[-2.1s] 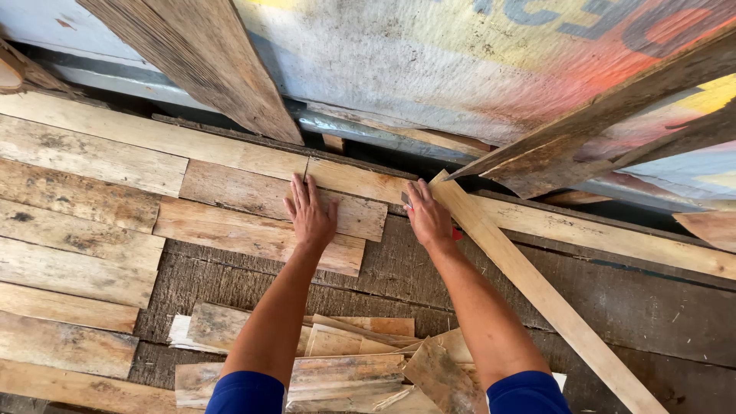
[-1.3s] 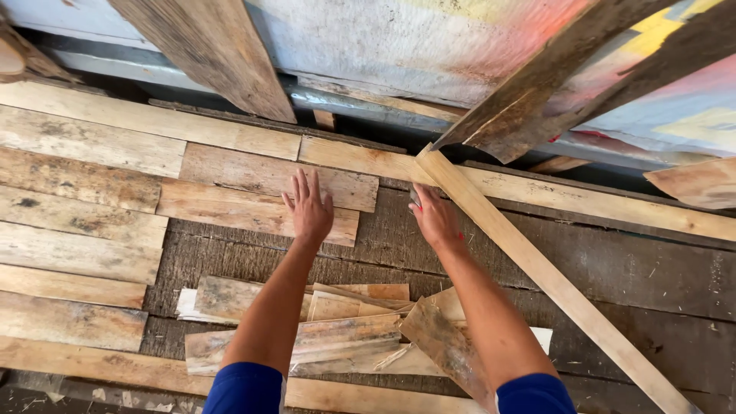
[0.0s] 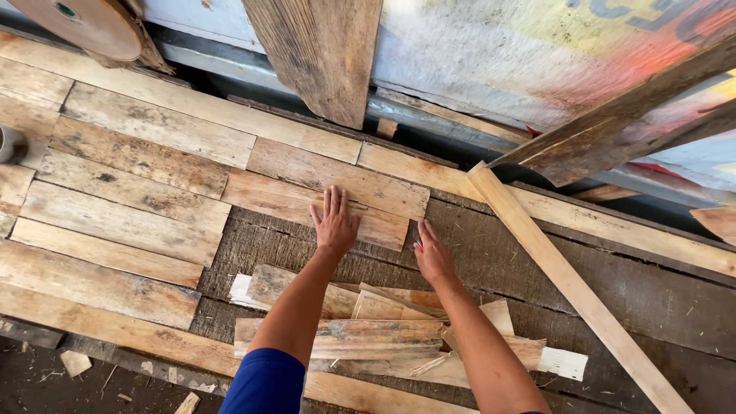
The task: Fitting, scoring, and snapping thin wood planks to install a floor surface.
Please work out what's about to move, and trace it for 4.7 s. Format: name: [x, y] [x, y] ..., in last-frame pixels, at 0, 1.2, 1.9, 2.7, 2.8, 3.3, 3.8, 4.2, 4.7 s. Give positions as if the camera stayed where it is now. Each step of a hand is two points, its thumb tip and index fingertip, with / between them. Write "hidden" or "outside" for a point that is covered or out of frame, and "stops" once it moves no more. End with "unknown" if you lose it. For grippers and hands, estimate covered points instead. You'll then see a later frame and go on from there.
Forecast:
red utility knife: [420, 245] [476, 267] [437, 315] [431, 310] [431, 309] [437, 307] [451, 294] [457, 286] [461, 281]
short tan wood plank: [393, 310] [393, 310] [429, 327] [419, 324] [423, 324] [431, 328] [429, 322] [432, 305] [441, 293]
left hand: [359, 214]/[342, 190] [391, 267]/[385, 252] [422, 334]/[413, 325] [388, 303]/[387, 299] [399, 312]/[397, 310] [419, 323]/[414, 320] [382, 280]/[382, 276] [368, 264]/[368, 259] [369, 265]/[373, 268]
right hand: [415, 244]/[422, 219] [468, 269]/[469, 256] [436, 320]/[433, 304] [429, 321]/[429, 303] [429, 321]/[428, 301] [429, 316]/[427, 309] [446, 300]/[445, 290] [448, 293]/[450, 284] [453, 282]/[454, 270]

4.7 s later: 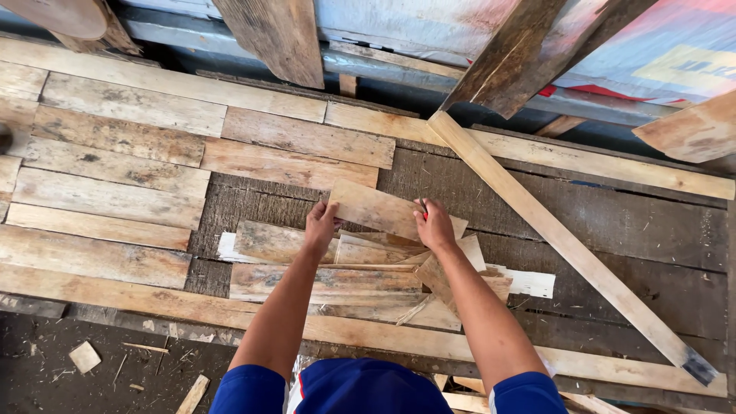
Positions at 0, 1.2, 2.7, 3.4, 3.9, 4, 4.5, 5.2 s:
red utility knife: [423, 210] [423, 201] [483, 175] [447, 180] [446, 171] [447, 173] stops
short tan wood plank: [394, 214] [398, 201] [416, 174] [417, 173] [417, 165] stops
left hand: [335, 202]/[340, 206] [343, 185]/[348, 189] [363, 166]/[359, 160] [361, 166]/[363, 167] stops
right hand: [415, 211]/[416, 200] [404, 203]/[418, 186] [452, 170]/[471, 141] [412, 195]/[417, 156] [413, 186]/[417, 146] stops

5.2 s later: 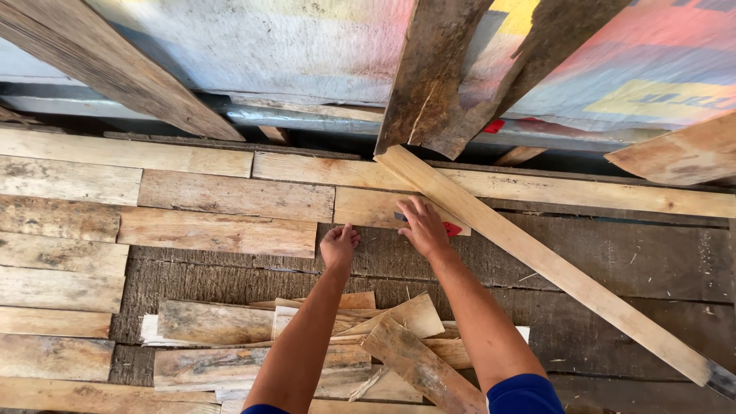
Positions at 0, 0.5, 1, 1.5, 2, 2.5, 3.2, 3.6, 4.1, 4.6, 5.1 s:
red utility knife: [432, 224] [432, 226] [442, 256] [467, 337] [458, 402] outside [489, 363] stops
short tan wood plank: [398, 212] [400, 210] [425, 215] stops
long pale wood strip: [543, 261] [543, 261] [543, 261] [543, 261] [543, 261] [543, 261] [538, 253] [501, 279] [491, 287] stops
left hand: [348, 223]/[351, 227] [345, 222]/[348, 230] [357, 243]/[357, 245] [399, 321]/[394, 316] [434, 367]/[430, 363] [488, 338]/[486, 334] [515, 306]/[507, 295] [528, 311]/[528, 284] [515, 316]/[513, 288] [508, 313]/[506, 290] [507, 301]/[498, 299]
right hand: [399, 234]/[399, 201] [399, 231]/[398, 204] [418, 253]/[415, 222] [452, 313]/[459, 292] [440, 372]/[455, 342] [529, 348]/[542, 330] [565, 281]/[582, 255] [546, 320]/[559, 293] [553, 311]/[566, 287] [532, 323]/[544, 294] [542, 328]/[557, 304]

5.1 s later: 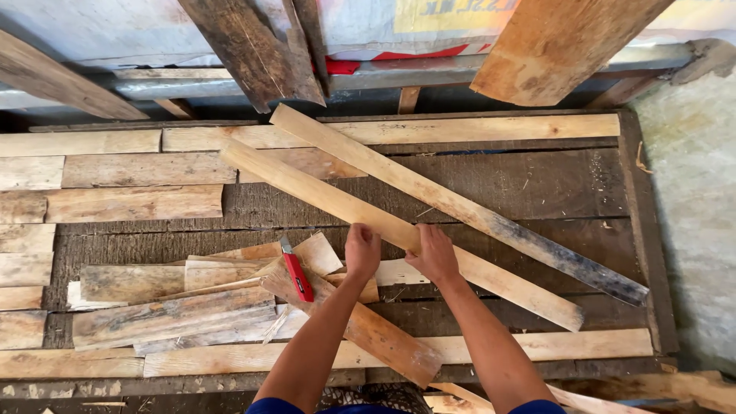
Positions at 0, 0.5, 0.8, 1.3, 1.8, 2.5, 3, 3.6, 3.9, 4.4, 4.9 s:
red utility knife: [297, 274] [297, 274] [297, 274] [297, 274] [297, 274] [297, 274] [297, 274] [297, 274] [297, 274] [285, 303] [313, 269]
long pale wood strip: [399, 232] [400, 238] [425, 232] [540, 240] [698, 410] outside outside stops
left hand: [377, 232]/[370, 232] [379, 239]/[382, 243] [430, 260]/[433, 263] [558, 337]/[553, 342] outside outside outside/[629, 407] [487, 329]/[487, 315] [379, 290]/[378, 280] [302, 289]/[284, 288] [325, 257]/[310, 255]
right hand: [409, 252]/[419, 227] [424, 279]/[438, 249] [467, 315]/[491, 287] [557, 392]/[595, 371] outside outside outside [491, 344]/[495, 332] [388, 314]/[388, 304] [297, 319]/[305, 294] [316, 278]/[327, 260]

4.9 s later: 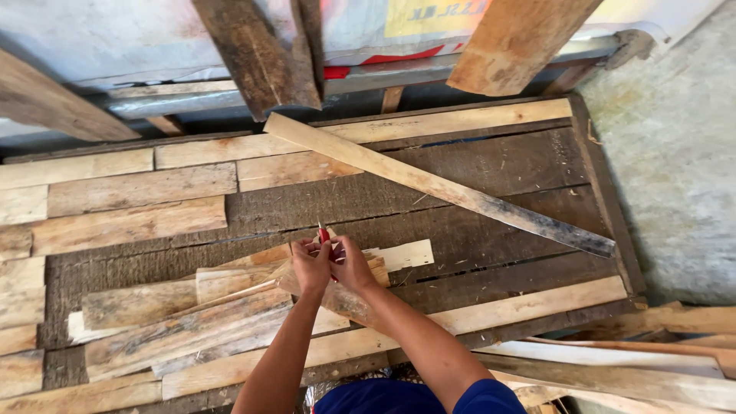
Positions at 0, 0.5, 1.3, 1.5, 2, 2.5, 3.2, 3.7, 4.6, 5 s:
red utility knife: [325, 241] [451, 210] [432, 172] [429, 175] [426, 193] [439, 226] [485, 263] [487, 265] stops
long wood strip with black-stained end: [440, 187] [440, 187] [430, 184] [427, 187] [429, 214] [410, 227] [471, 265] [468, 268] [472, 270] [472, 273]
left hand: [328, 241]/[313, 241] [412, 216]/[401, 208] [402, 192]/[391, 190] [397, 185]/[386, 184] [380, 185]/[377, 187] [399, 210]/[397, 210] [446, 231]/[443, 220] [456, 245]/[457, 232] [453, 257]/[468, 236] [453, 260]/[468, 238]
right hand: [323, 259]/[330, 243] [446, 216]/[455, 212] [432, 186]/[442, 161] [431, 188]/[439, 164] [426, 209]/[438, 188] [431, 238]/[448, 221] [478, 272]/[500, 252] [480, 272]/[501, 250] [482, 275]/[502, 255] [482, 275]/[499, 256]

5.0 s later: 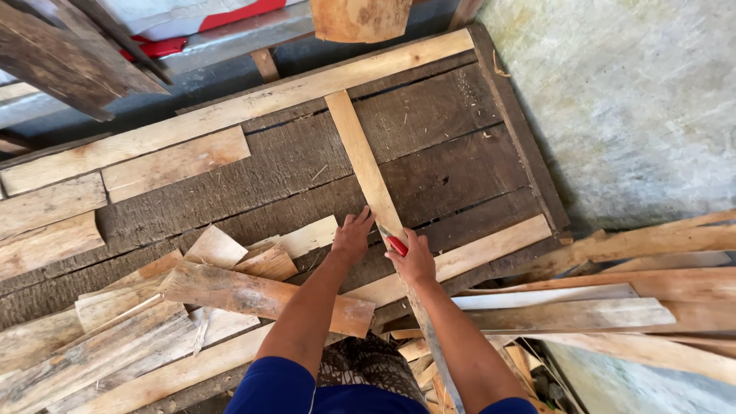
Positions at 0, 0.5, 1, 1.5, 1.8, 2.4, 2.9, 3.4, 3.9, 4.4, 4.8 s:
red utility knife: [396, 244] [418, 244] [412, 251] [415, 247] [417, 247] [418, 246] [414, 242] [415, 266] stops
long wood strip with black-stained end: [397, 244] [398, 251] [397, 251] [396, 251] [399, 251] [399, 259] stops
left hand: [360, 242]/[373, 214] [376, 242]/[373, 215] [381, 247]/[370, 213] [376, 245]/[369, 212] [377, 244]/[372, 210] [389, 259]/[371, 211] stops
right hand: [387, 254]/[405, 229] [409, 251]/[422, 237] [404, 257]/[417, 245] [407, 256]/[422, 246] [407, 256]/[423, 246] [409, 251]/[420, 243] [421, 246]/[417, 245] [417, 267]/[412, 264] stops

